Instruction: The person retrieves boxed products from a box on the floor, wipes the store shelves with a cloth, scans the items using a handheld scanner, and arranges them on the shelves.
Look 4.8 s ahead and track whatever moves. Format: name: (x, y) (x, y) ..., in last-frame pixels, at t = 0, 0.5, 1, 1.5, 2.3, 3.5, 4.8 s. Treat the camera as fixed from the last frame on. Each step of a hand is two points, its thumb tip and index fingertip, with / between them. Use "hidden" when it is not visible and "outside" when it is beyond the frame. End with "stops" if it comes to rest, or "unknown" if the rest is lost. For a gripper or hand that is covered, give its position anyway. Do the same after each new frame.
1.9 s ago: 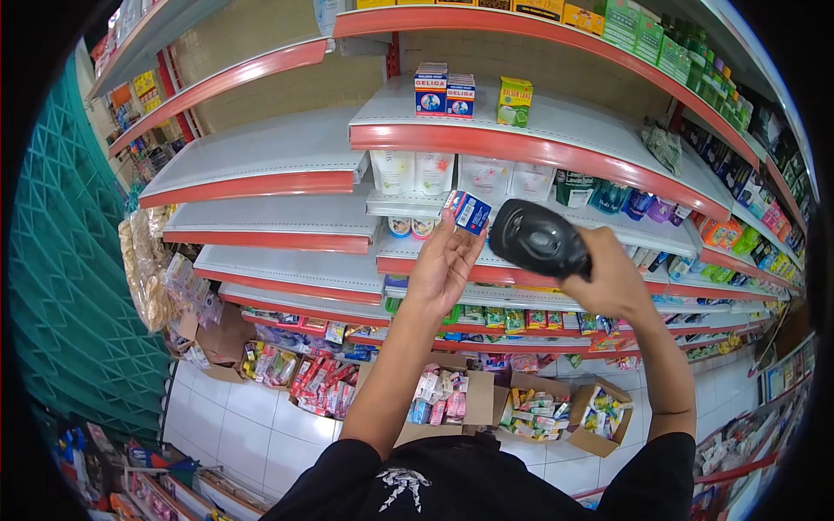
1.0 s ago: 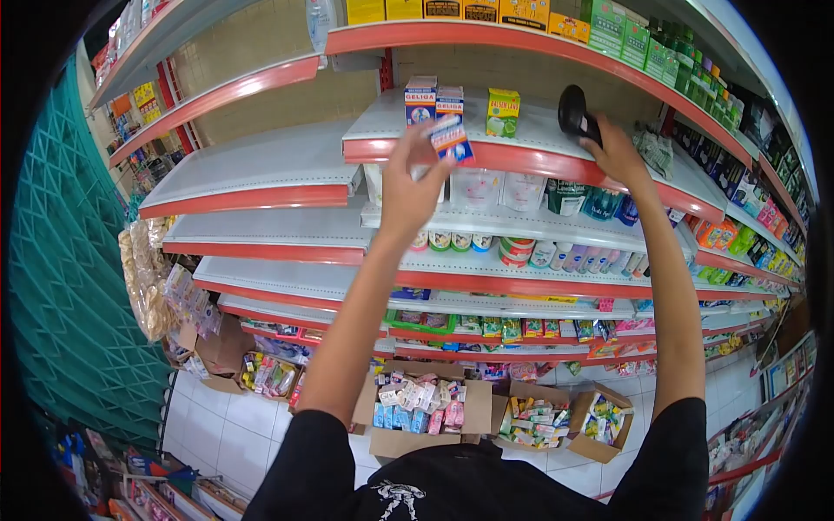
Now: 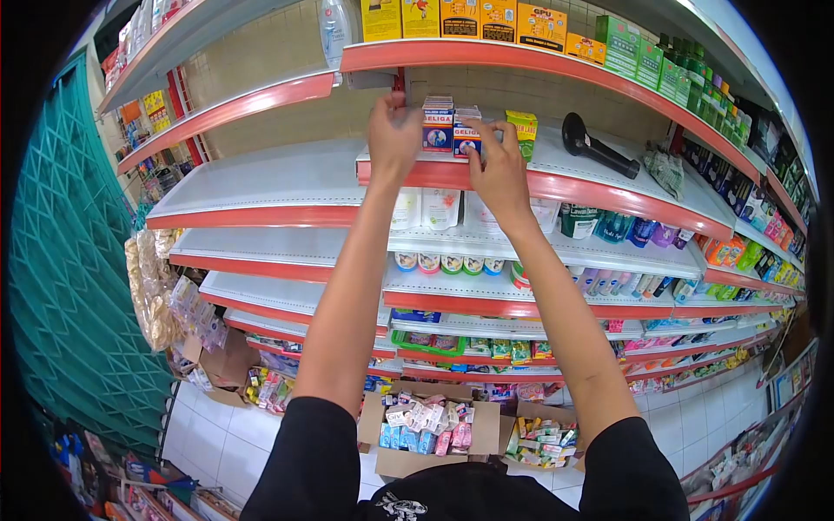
small blue Geliga box: hidden hidden hidden hidden hidden (251, 380) (328, 489)
left hand: (420, 112)/(412, 102) (429, 92)/(450, 99) (413, 92)/(417, 88) (333, 498)/(336, 498) (253, 481)/(262, 478) (262, 425)/(266, 426) (327, 485)/(336, 481)
right hand: (471, 149)/(473, 120) (469, 148)/(473, 112) (465, 148)/(472, 111) (443, 455)/(441, 439) (255, 431)/(256, 433) (249, 384)/(252, 377) (320, 497)/(323, 477)

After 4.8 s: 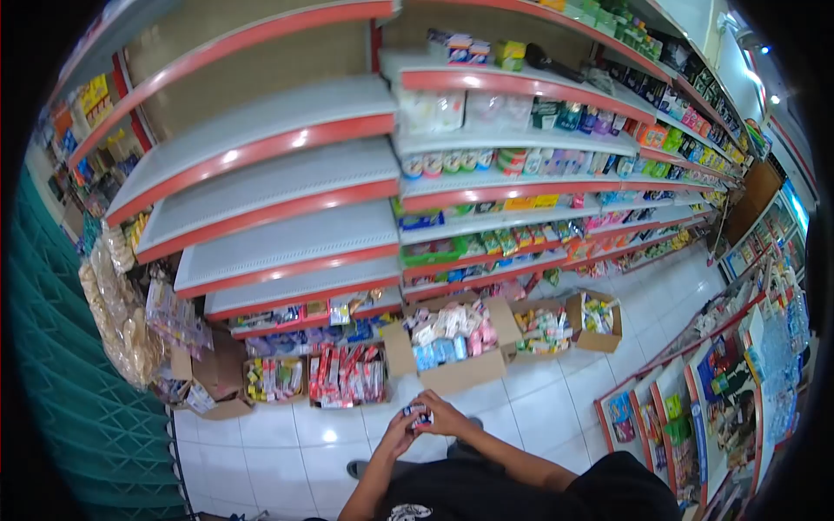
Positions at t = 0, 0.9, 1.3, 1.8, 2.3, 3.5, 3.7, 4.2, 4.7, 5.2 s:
black handheld barcode scanner: (551, 63) (551, 63) (551, 63) (551, 63) (551, 63) (551, 63) (551, 63) (549, 53) (562, 195) (562, 197)
green checked cloth: (598, 78) (598, 78) (596, 77) (640, 109) (532, 183) (603, 70) (588, 68) (593, 72) stops
small blue Geliga box: (418, 415) (480, 289) (522, 250) (536, 193) (538, 199) (521, 188) (514, 193) (497, 191) (500, 190) (507, 196)
left hand: (414, 413)/(418, 407) (471, 287)/(475, 288) (512, 249)/(516, 245) (534, 194)/(523, 189) (549, 206)/(523, 185) (505, 186)/(509, 184) (496, 192)/(504, 188) (478, 192)/(482, 183) (483, 189)/(484, 183) (491, 196)/(489, 190)
right hand: (417, 428)/(411, 402) (614, 127)/(614, 125) (600, 75)/(602, 67) (639, 116)/(640, 105) (541, 175)/(534, 169) (608, 78)/(610, 61) (588, 67)/(585, 48) (557, 65)/(556, 54) (590, 206)/(572, 187) (592, 203)/(577, 183)

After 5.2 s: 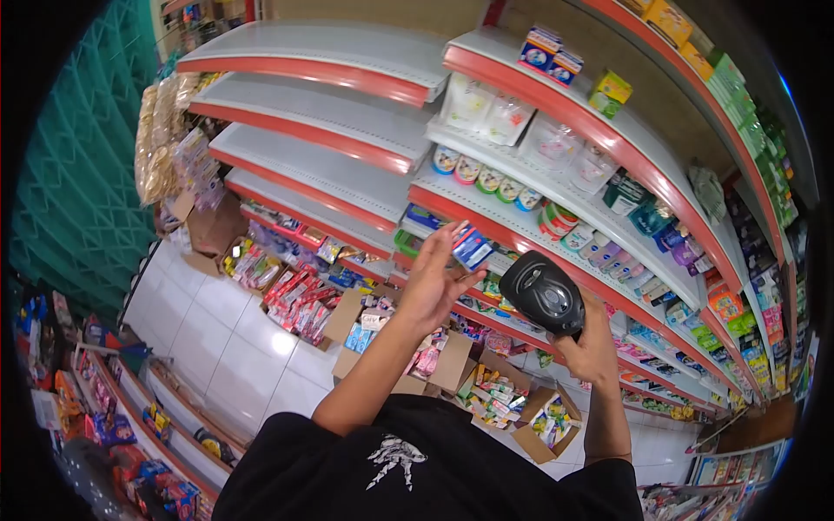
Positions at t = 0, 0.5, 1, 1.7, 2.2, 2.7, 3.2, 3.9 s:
black handheld barcode scanner: (543, 294) (669, 136) (660, 130) (669, 150) stops
small blue Geliga box: (470, 246) (472, 249) (568, 91) (567, 74) (566, 73) (565, 69) hidden hidden
left hand: (443, 233)/(460, 226) (475, 259)/(461, 225) (566, 99)/(557, 72) (532, 4)/(531, 3) (545, 26)/(548, 36) (551, 32)/(552, 43) (430, 140)/(431, 124) (370, 295)/(368, 286)
right hand: (561, 333)/(563, 292) (671, 156)/(680, 139) (670, 135)/(684, 121) (575, 88)/(589, 69) (573, 83)/(586, 68) (571, 81)/(585, 71) (488, 230)/(495, 225) (405, 374)/(403, 367)

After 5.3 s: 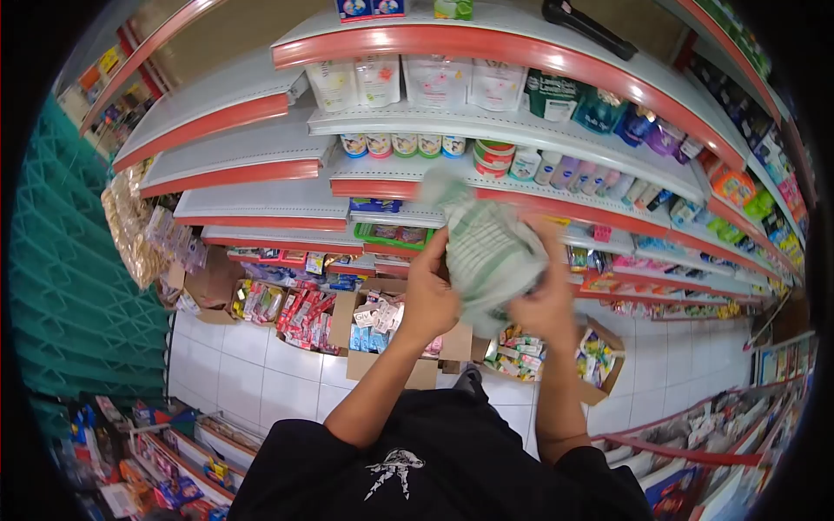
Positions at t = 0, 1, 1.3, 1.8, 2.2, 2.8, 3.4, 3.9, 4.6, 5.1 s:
black handheld barcode scanner: (585, 26) (585, 26) (585, 26) (568, 14) (522, 192) (481, 223) (563, 13) (576, 17) stops
green checked cloth: (489, 251) (548, 189) (686, 53) (652, 49) stops
small blue Geliga box: hidden (424, 214) (415, 209) (389, 218) (367, 212) (385, 207) (397, 3) (415, 2) outside outside
left hand: (491, 277)/(467, 220) (416, 234)/(401, 207) (400, 222)/(395, 197) (368, 227)/(378, 205) (338, 208)/(362, 205) (362, 202)/(378, 198) (395, 15)/outside (410, 10)/outside outside (392, 5)/outside
right hand: (503, 283)/(523, 224) (570, 200)/(584, 185) (690, 57)/(708, 53) (576, 28)/(588, 16) (546, 259)/(541, 212) (506, 274)/(510, 218) (571, 30)/(583, 12) (462, 11)/outside (425, 6)/outside (429, 6)/outside

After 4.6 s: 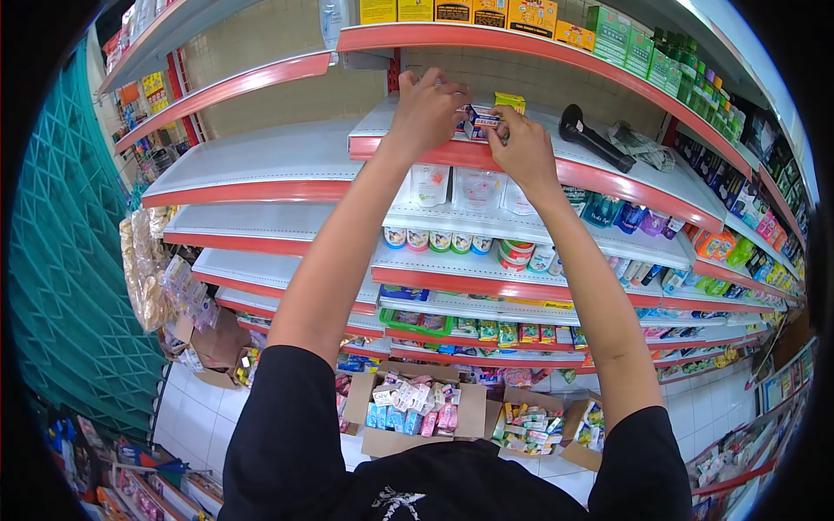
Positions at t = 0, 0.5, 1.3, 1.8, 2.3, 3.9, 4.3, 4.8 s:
green checked cloth: (642, 146) (642, 146) (642, 146) hidden hidden hidden (554, 397) (519, 384)
small blue Geliga box: hidden hidden hidden hidden hidden (526, 366) (527, 373) (527, 383)
left hand: (461, 112)/(468, 100) (462, 123)/(468, 100) (454, 116)/(461, 88) (380, 387)/(376, 382) (389, 375)/(393, 366) (526, 371)/(518, 360) (561, 406)/(560, 384) (521, 397)/(518, 377)
right hand: (492, 131)/(497, 116) (493, 130)/(496, 117) (487, 121)/(491, 116) (414, 352)/(419, 350) (410, 437)/(410, 433) (695, 235)/(713, 210) (571, 411)/(584, 378) (539, 389)/(523, 381)

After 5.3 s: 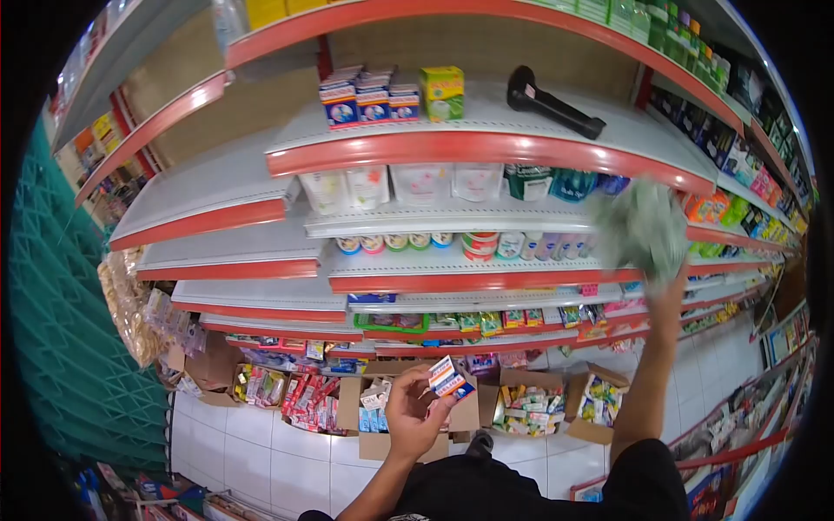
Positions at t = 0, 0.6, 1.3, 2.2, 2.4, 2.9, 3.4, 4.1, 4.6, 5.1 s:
black handheld barcode scanner: (550, 104) (550, 104) (499, 255) (550, 165) (554, 90) (529, 79) (529, 94) (529, 94) (529, 94) hidden
green checked cloth: (640, 228) (602, 108) (602, 108) (602, 108) (602, 108) (602, 108) (602, 108) (602, 108) (602, 108) hidden
small blue Geliga box: (450, 379) (387, 347) (354, 350) (350, 364) (361, 360) (388, 352) (395, 177) (403, 110) (398, 103) hidden
left hand: (453, 399)/(429, 378) (390, 367)/(368, 340) (328, 355)/(352, 348) (336, 370)/(344, 358) (353, 370)/(353, 351) (388, 368)/(375, 339) (392, 205)/(366, 172) (342, 89)/(330, 79) (357, 100)/(327, 67) unknown
right hand: (629, 268)/(647, 228) (584, 113)/(588, 71) (519, 308)/(517, 268) (567, 216)/(579, 170) (564, 108)/(570, 81) (530, 86)/(531, 74) (447, 159)/(442, 115) (416, 122)/(416, 95) (408, 116)/(411, 89) unknown

